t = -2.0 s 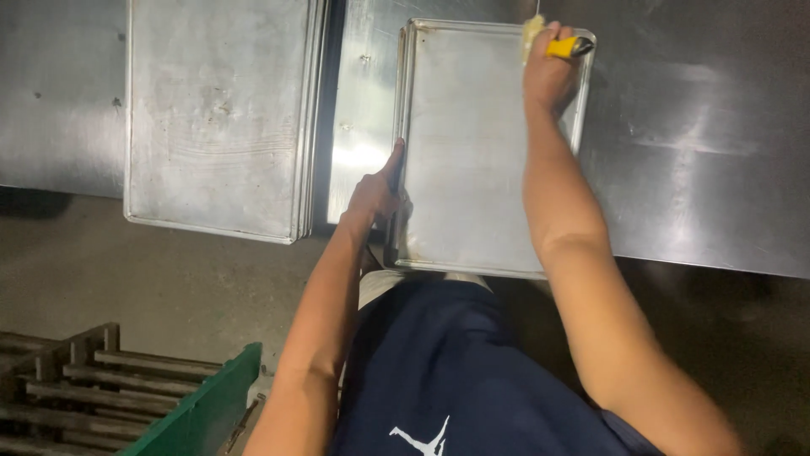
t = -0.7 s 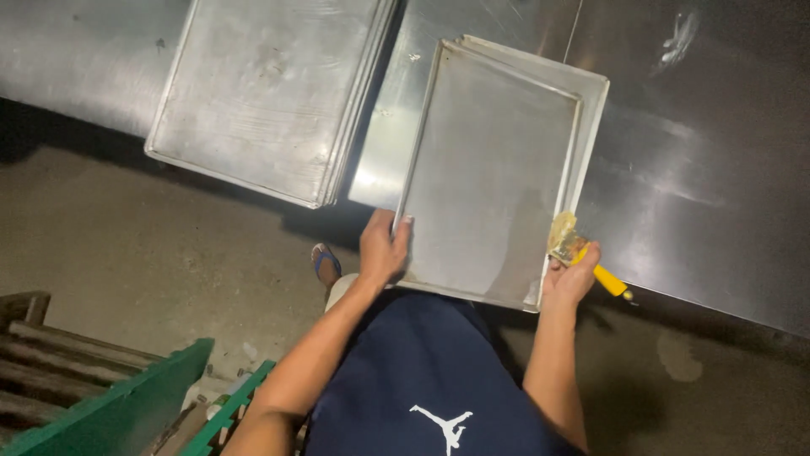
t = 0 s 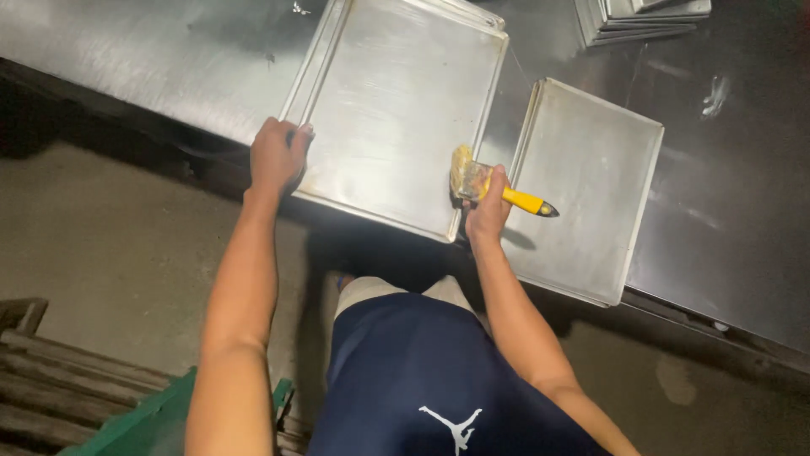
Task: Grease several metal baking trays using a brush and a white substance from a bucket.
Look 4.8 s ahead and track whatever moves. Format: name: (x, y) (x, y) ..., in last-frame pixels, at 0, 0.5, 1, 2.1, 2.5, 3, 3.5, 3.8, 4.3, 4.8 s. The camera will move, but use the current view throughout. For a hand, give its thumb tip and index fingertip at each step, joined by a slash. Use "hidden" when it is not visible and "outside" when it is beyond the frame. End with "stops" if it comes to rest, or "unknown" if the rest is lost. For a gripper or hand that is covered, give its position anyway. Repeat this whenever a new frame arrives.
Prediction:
yellow-handled brush: (496, 190) (462, 186) (472, 160) (507, 253) (571, 272) (571, 254) stops
metal baking tray: (400, 111) (384, 109) (388, 107) (391, 105) (391, 105) (391, 105) (396, 103) (364, 104) (262, 95) (182, 68)
stack of metal baking trays: (390, 104) (390, 104) (390, 104) (390, 104) (390, 104) (390, 104) (392, 104) (358, 107) (258, 99) (181, 69)
left hand: (308, 132)/(297, 143) (313, 190)/(299, 191) (328, 179)/(327, 196) (256, 181)/(261, 171) (239, 144)/(237, 135) (269, 173)/(257, 162) (288, 140)/(288, 142) (258, 144)/(258, 143) (153, 140)/(175, 170) (103, 125)/(143, 157)
right hand: (503, 173)/(487, 176) (460, 166)/(448, 171) (471, 139)/(460, 144) (517, 236)/(503, 223) (584, 254)/(565, 250) (502, 195)/(493, 191) (450, 131)/(460, 144) (423, 127)/(434, 136) (315, 118)/(329, 139) (231, 86)/(262, 104)

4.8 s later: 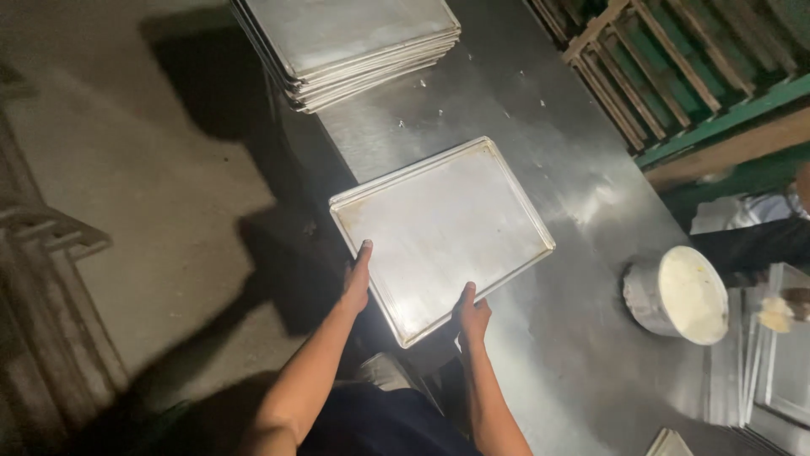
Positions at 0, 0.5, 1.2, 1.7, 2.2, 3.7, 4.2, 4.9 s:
metal baking tray: (444, 243) (423, 173) (413, 145) (413, 145) (413, 145) hidden hidden hidden
stack of metal baking trays: (442, 242) (421, 174) (411, 145) (411, 145) (411, 145) hidden hidden hidden
metal baking tray: (675, 446) (675, 446) (675, 446) (675, 446) (675, 446) (675, 446) outside outside
left hand: (369, 245)/(352, 261) (348, 172)/(340, 177) (306, 186)/(314, 195) (223, 371)/(207, 383) (367, 321)/(365, 318) outside outside outside
right hand: (471, 282)/(470, 296) (448, 213)/(460, 230) (463, 245)/(452, 245) outside outside outside outside outside

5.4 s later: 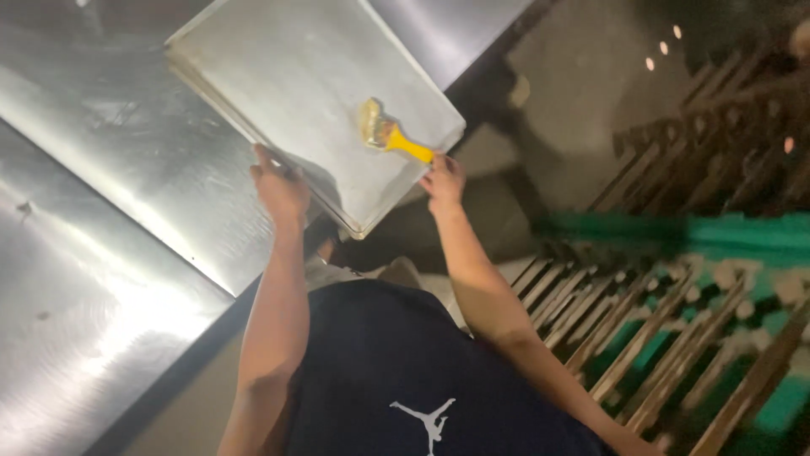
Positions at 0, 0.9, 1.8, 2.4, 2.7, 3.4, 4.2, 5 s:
yellow-handled brush: (395, 137) (384, 122) (417, 180) (403, 145) (434, 79) (322, 155) (362, 27) (336, 54)
metal baking tray: (319, 99) (361, 121) (350, 114) stops
left hand: (296, 173)/(252, 148) (307, 186)/(265, 145) (315, 182)/(284, 157) (313, 183)/(267, 145) (315, 184)/(276, 152) (309, 183)/(277, 149) (306, 190)/(267, 145) (308, 188)/(265, 147)
right hand: (436, 155)/(435, 157) (381, 116)/(380, 124) (408, 174)/(403, 171) (391, 138)/(385, 136) (421, 70)/(422, 76) (303, 150)/(304, 151) (353, 20)/(354, 17) (315, 45)/(316, 46)

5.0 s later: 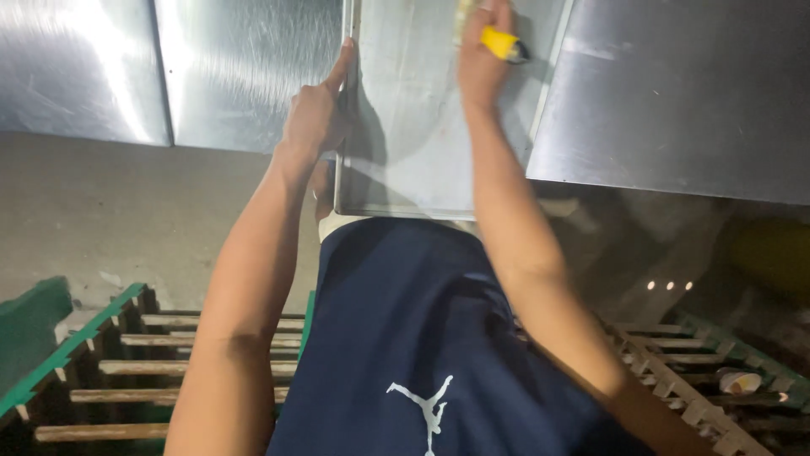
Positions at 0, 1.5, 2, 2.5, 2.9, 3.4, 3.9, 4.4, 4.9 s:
yellow-handled brush: (491, 37) hidden (560, 164) (578, 162) (515, 167) (327, 147) (491, 235) (532, 242) (530, 223)
metal baking tray: (445, 89) (445, 89) (445, 89) (452, 93) (401, 92) (150, 72) (92, 43) stops
left hand: (339, 114)/(343, 39) (338, 118)/(337, 44) (350, 129)/(346, 76) (349, 139)/(336, 95) (297, 124)/(284, 113) (31, 119)/(28, 111) (115, 116)/(100, 83) (379, 126)/(368, 66) (394, 105)/(392, 45)

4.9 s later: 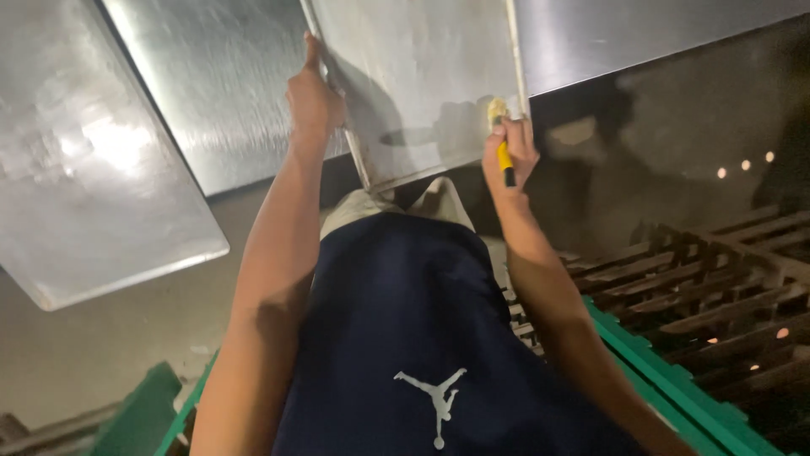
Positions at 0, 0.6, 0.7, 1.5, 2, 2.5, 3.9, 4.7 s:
yellow-handled brush: (502, 142) (366, 155) (374, 148) (476, 48) (349, 52) (470, 11) outside outside
right hand: (498, 128)/(498, 121) (355, 139)/(354, 135) (367, 133)/(366, 128) (469, 38)/(470, 37) (338, 39)/(342, 43) outside outside outside

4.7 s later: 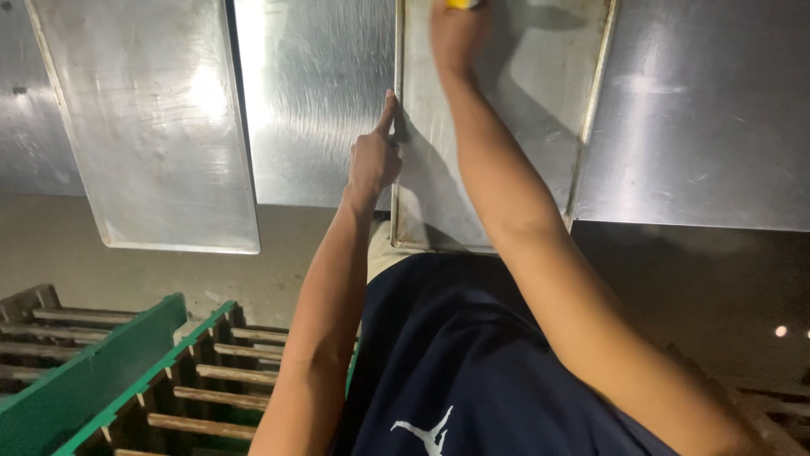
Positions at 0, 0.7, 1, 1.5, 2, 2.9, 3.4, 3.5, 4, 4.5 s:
yellow-handled brush: (461, 4) outside (642, 107) (536, 186) (361, 184) (249, 138) (262, 90) (330, 62) (351, 94) (351, 94)
metal baking tray: (152, 111) (152, 111) (152, 111) (152, 111) (152, 111) (152, 111) (160, 111) (162, 111) (170, 110) (164, 156)
metal baking tray with brown-stained corners: (500, 114) (500, 114) (502, 111) (415, 138) (255, 167) (175, 146) (170, 114) (172, 116) (141, 119) (105, 192)
left hand: (392, 149)/(389, 88) (382, 161)/(372, 137) (381, 234)/(380, 224) (307, 261)/(307, 248) (173, 267)/(160, 255) (156, 273)/(150, 263) (141, 255)/(141, 248) (137, 257)/(141, 249) (135, 238)/(123, 230) (72, 309)/(62, 289)
right hand: outside outside (654, 83)/(635, 73) (542, 163)/(530, 157) (356, 154)/(351, 158) (239, 110)/(238, 117) (258, 59)/(260, 64) (327, 30)/(320, 36) (276, 159)/(277, 173) (189, 216)/(224, 218)

